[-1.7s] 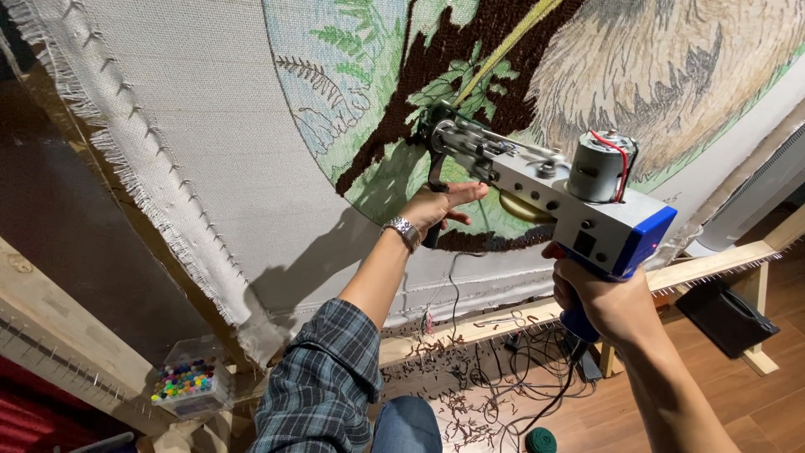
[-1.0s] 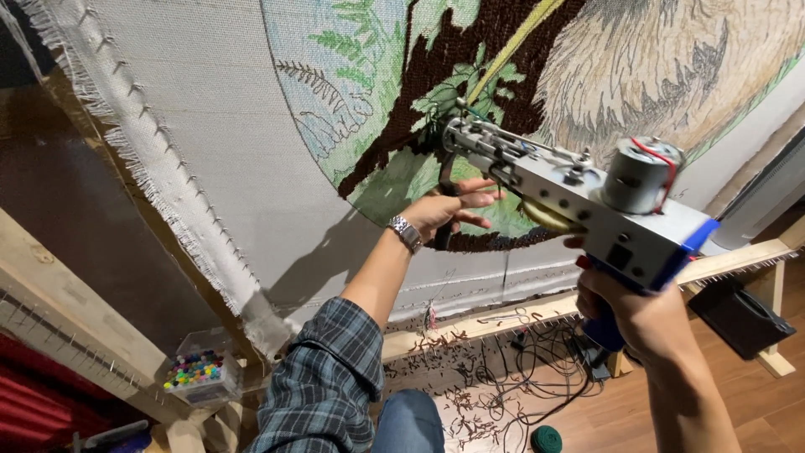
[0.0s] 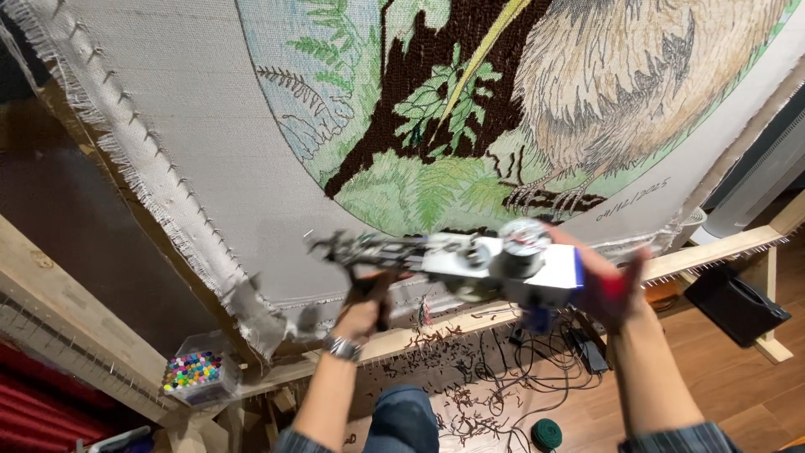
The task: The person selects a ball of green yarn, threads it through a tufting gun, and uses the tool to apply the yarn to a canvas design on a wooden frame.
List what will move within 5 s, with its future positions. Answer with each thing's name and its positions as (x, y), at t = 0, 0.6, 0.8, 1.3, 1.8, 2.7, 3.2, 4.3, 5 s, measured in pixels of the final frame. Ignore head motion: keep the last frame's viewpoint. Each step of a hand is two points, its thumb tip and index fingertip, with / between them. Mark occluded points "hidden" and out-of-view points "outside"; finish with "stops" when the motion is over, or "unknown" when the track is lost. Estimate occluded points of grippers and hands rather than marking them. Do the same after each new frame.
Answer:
silver and blue tufting gun: (465, 262) (365, 294) (367, 302) (379, 305) (400, 283) (575, 242) (621, 262) (603, 239) (563, 248)
left hand: (388, 274)/(403, 282) (293, 320)/(307, 311) (309, 321)/(311, 339) (324, 318)/(321, 340) (337, 309)/(340, 311) (467, 255)/(478, 243) (517, 259)/(518, 255) (506, 228)/(509, 230) (475, 235)/(483, 232)
right hand: (638, 255)/(524, 220) (417, 146)/(420, 135) (421, 143)/(421, 139) (422, 183)/(422, 178) (474, 252)/(444, 260) (594, 306)/(599, 303) (635, 328)/(644, 337) (589, 312)/(603, 322) (549, 315)/(565, 324)

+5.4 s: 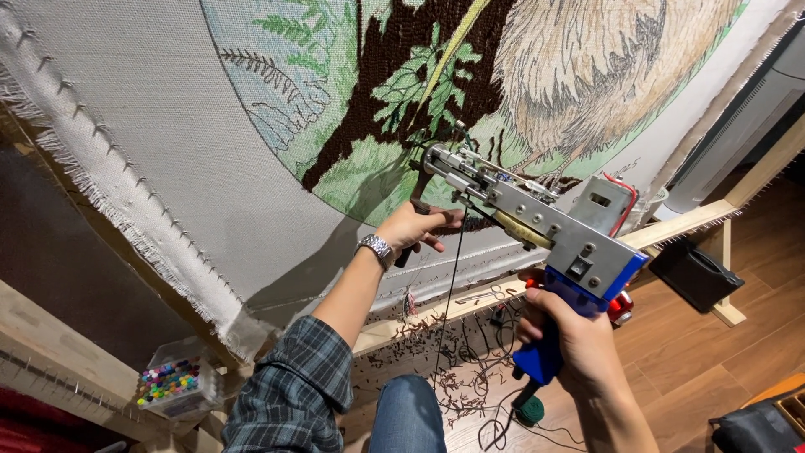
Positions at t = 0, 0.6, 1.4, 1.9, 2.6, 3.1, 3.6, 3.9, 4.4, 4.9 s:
silver and blue tufting gun: (541, 226) (506, 217) (507, 204) (519, 199) (628, 254) (632, 255) (530, 247) (437, 258) (370, 267) (379, 273)
left hand: (459, 213)/(461, 217) (434, 193)/(419, 199) (430, 177)/(404, 185) (438, 172)/(403, 173) (517, 222)/(523, 229) (510, 230)/(517, 232) (436, 248)/(443, 258) (363, 275)/(375, 294) (295, 306)/(310, 335) (309, 311)/(324, 337)
right hand: (525, 291)/(541, 299) (483, 262)/(471, 253) (478, 253)/(475, 247) (489, 254)/(481, 243) (634, 331)/(608, 322) (632, 323)/(621, 328) (592, 288)/(564, 276) (521, 192)/(489, 176) (431, 176)/(423, 132) (445, 185)/(437, 170)

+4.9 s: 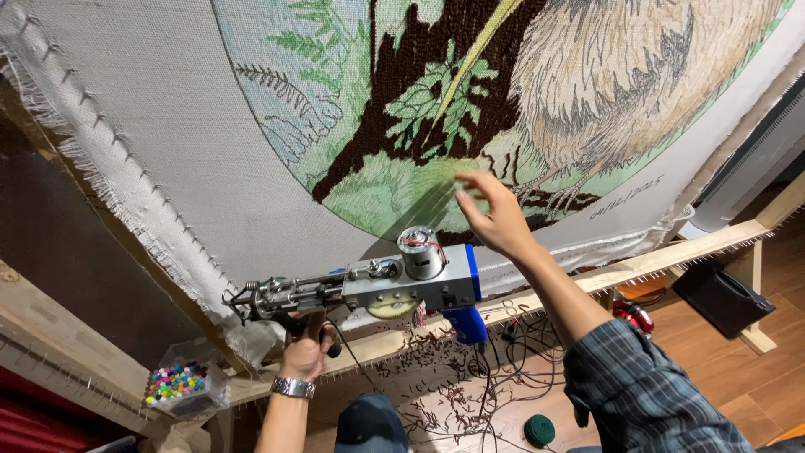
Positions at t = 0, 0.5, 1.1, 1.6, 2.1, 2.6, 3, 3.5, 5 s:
silver and blue tufting gun: (384, 287) (418, 294) (411, 376) (421, 402) (362, 368) stops
small metal scissors: (489, 310) (489, 310) (489, 310) (489, 310) (480, 300) (488, 307) (504, 218) (498, 160) (474, 155)
left hand: (317, 317)/(330, 343) (351, 306)/(365, 317) (346, 411)/(340, 417) (364, 424)/(363, 403) outside/(269, 438) (352, 294)/(360, 279) (437, 162)/(433, 163) (438, 147)/(422, 150) (430, 149)/(422, 149)
right hand: (456, 197)/(449, 182) (469, 322)/(475, 318) (444, 422)/(438, 387) (483, 445)/(447, 416) (499, 309)/(487, 305) (507, 326)/(491, 304) (499, 224)/(497, 207) (473, 151)/(465, 138) (450, 145)/(445, 138)

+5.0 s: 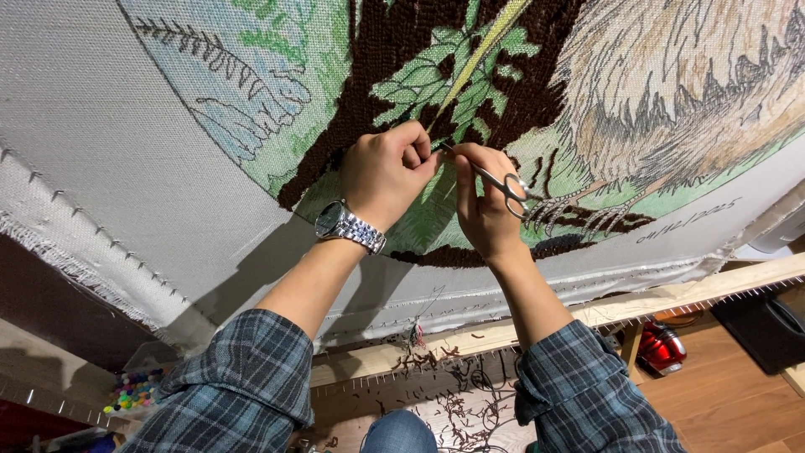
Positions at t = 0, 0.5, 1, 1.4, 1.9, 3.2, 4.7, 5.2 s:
small metal scissors: (491, 179) (503, 179) (507, 182) (513, 183) (509, 187) (517, 204) (491, 330) (488, 336)
left hand: (435, 159)/(424, 158) (436, 157)/(425, 157) (436, 157)/(424, 158) (437, 158)/(424, 159) (427, 168)/(421, 165) (429, 167)/(416, 169) (421, 212)/(399, 148) (417, 198)/(394, 129)
right hand: (460, 158)/(454, 148) (469, 161)/(459, 151) (474, 163)/(464, 153) (476, 163)/(465, 154) (472, 164)/(459, 154) (474, 183)/(462, 175) (514, 335)/(497, 320) (489, 356)/(492, 344)

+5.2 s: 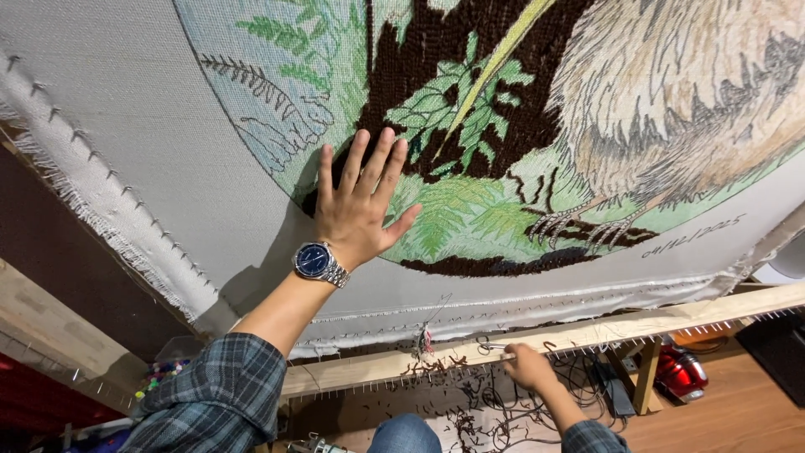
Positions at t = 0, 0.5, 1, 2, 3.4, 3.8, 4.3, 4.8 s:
silver and blue tufting gun: (324, 447) outside outside outside (390, 398) outside outside outside
small metal scissors: (496, 347) (503, 349) (503, 349) (503, 349) (544, 356) (606, 333) (682, 377) outside
left hand: (424, 206)/(404, 144) (276, 385)/(277, 383) outside (410, 417)/(393, 435) (406, 385)/(403, 393) (443, 390)/(424, 411) (466, 390)/(448, 404) (476, 392)/(463, 412)
right hand: (497, 367)/(500, 355) outside outside outside/(510, 444) (539, 379)/(543, 374) (615, 344)/(615, 343) (668, 402)/(678, 386) outside

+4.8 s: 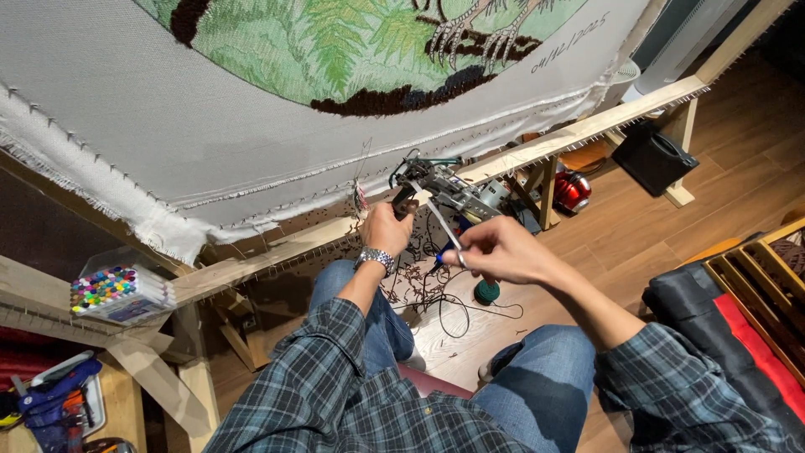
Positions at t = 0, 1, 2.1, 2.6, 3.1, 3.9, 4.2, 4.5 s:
silver and blue tufting gun: (463, 199) (463, 193) (408, 244) (390, 250) (395, 251) (389, 244) (395, 235) (416, 201)
small metal scissors: (443, 226) (395, 222) (456, 187) (446, 185) (428, 184) (421, 183) (436, 175) (436, 175)
left hand: (411, 213)/(403, 232) (415, 243)/(398, 232) (352, 268)/(344, 285) (336, 278)/(328, 298) (340, 275)/(335, 293) (334, 269)/(336, 278) (340, 263)/(343, 271) (356, 235)/(356, 246)
right hand: (451, 258)/(455, 259) (404, 253)/(430, 269) (480, 202)/(478, 197) (458, 197)/(459, 198) (448, 194)/(444, 193) (449, 193)/(436, 185) (436, 221)/(428, 199) (470, 229)/(454, 213)

